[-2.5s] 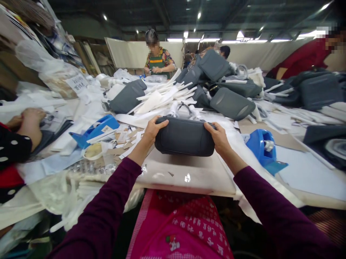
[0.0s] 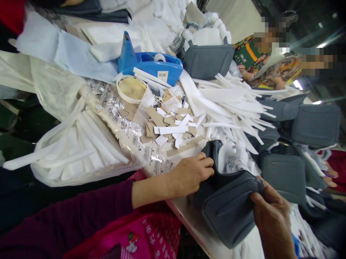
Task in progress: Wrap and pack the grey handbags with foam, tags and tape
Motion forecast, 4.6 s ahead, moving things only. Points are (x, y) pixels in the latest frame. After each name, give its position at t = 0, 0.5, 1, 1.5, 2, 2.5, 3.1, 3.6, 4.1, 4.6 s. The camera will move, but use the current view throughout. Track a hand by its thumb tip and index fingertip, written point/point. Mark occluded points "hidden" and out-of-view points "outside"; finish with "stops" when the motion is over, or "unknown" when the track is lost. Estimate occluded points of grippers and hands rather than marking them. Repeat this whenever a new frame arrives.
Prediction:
grey handbag with wrapped handles: (228, 199) (230, 204) (222, 200) (221, 201) (220, 203) (220, 205) (227, 209) (224, 202) (226, 205) (222, 203)
left hand: (203, 178)/(211, 179) (206, 186)/(200, 193) (195, 172)/(194, 178) (197, 173)/(197, 174) (192, 168)/(201, 162) (203, 168)/(211, 165) (225, 192)/(218, 168) (224, 192)/(215, 167) (229, 187)/(216, 170) (224, 180)/(213, 164)
right hand: (248, 192)/(251, 180) (246, 192)/(249, 182) (239, 189)/(242, 178) (232, 187)/(232, 179) (230, 185)/(230, 182) (229, 183)/(230, 185) (234, 184)/(234, 183) (269, 231)/(261, 218) (263, 225)/(258, 208) (257, 217)/(247, 206)

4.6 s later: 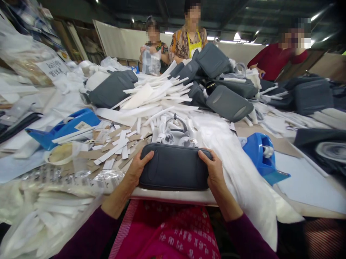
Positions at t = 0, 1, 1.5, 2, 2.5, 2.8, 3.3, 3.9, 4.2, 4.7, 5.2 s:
left hand: (155, 152)/(153, 147) (178, 151)/(178, 147) (176, 150)/(177, 149) (174, 152)/(177, 149) (169, 144)/(169, 139) (168, 140)/(168, 132) (170, 146)/(173, 143) (169, 152)/(172, 146) (169, 154)/(175, 145) (179, 160)/(178, 150) (181, 149)/(180, 149)
right hand: (200, 151)/(201, 149) (196, 151)/(198, 155) (176, 139)/(178, 140) (178, 144)/(171, 138) (173, 150)/(171, 149) (172, 150)/(171, 150) (171, 150)/(170, 150) (170, 152)/(168, 149) (171, 151)/(167, 149) (181, 149)/(179, 146) (181, 147)/(180, 145)

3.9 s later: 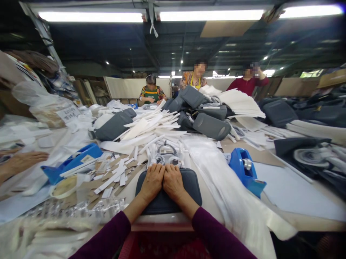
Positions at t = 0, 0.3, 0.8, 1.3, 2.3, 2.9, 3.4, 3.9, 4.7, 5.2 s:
white foam strip: hidden hidden hidden hidden (144, 143) (174, 142) (206, 140) (211, 159) (198, 168) hidden
left hand: (163, 174)/(166, 168) (163, 175)/(168, 167) (171, 180)/(170, 171) (172, 170)/(172, 170) (180, 178)/(173, 167) unknown
right hand: (164, 173)/(162, 172) (164, 173)/(161, 172) (172, 169)/(170, 167) (171, 167)/(171, 166) (154, 142)/(150, 144) (140, 149)/(141, 149) (218, 134)/(221, 126) (227, 158)/(229, 149) (200, 170)/(200, 165) (195, 172)/(196, 172)

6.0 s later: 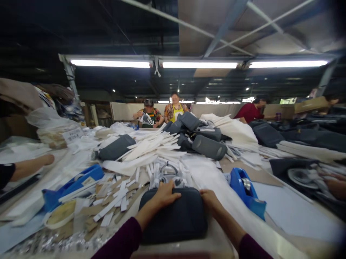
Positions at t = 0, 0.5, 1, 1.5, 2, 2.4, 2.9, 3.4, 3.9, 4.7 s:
grey handbag with wrapped handles: (173, 213) (174, 212) (175, 211) (174, 213) (176, 213) (174, 211) (172, 216) (167, 206) (167, 215) (168, 216)
left hand: (180, 195)/(176, 191) (182, 194)/(177, 189) (182, 195)/(177, 189) (182, 195)/(178, 190) (179, 198)/(180, 187) (154, 199)/(153, 185) (152, 200)/(148, 190) (153, 198)/(146, 187) (155, 195)/(148, 181) (152, 202)/(146, 188)
right hand: (200, 198)/(197, 198) (199, 197)/(195, 193) (194, 190)/(195, 195) (190, 193)/(184, 183) (177, 192)/(172, 179) (172, 194)/(168, 183) (168, 195)/(162, 189) (169, 195)/(161, 188) (167, 195)/(161, 187) (164, 199)/(161, 194)

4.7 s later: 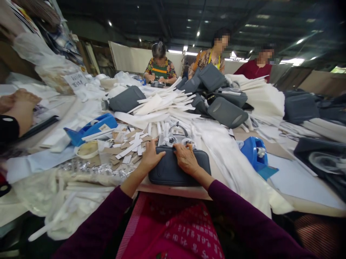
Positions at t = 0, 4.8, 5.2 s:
brown and white hang tags on string: hidden (185, 108) (203, 123)
left hand: (164, 152)/(159, 141) (196, 122)/(195, 123) (200, 124)/(202, 116)
right hand: (176, 152)/(173, 148) (187, 101)/(188, 96) (211, 118)/(213, 117)

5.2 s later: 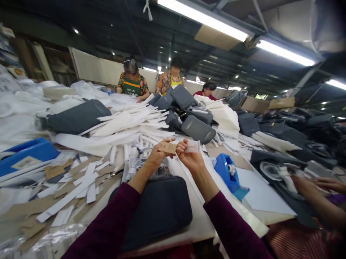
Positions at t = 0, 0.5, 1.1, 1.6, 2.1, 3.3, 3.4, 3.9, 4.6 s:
brown and white hang tags on string: (177, 148) (177, 152) (171, 153) (174, 145) (179, 142) (172, 155) (171, 155) (173, 157) (170, 154)
left hand: (174, 150)/(175, 140) (181, 155)/(180, 154) (175, 150)/(170, 148) (176, 147)/(171, 148) (167, 139)/(164, 141) (163, 140)/(162, 132) (164, 140)/(162, 131) (164, 140)/(162, 131) (161, 140)/(159, 132)
right hand: (185, 142)/(187, 142) (185, 148)/(188, 149) (190, 148)/(180, 150) (177, 147)/(176, 145) (181, 146)/(182, 145) (178, 148)/(167, 145) (175, 141)/(167, 146) (171, 147)/(169, 149) (177, 149)/(176, 150)

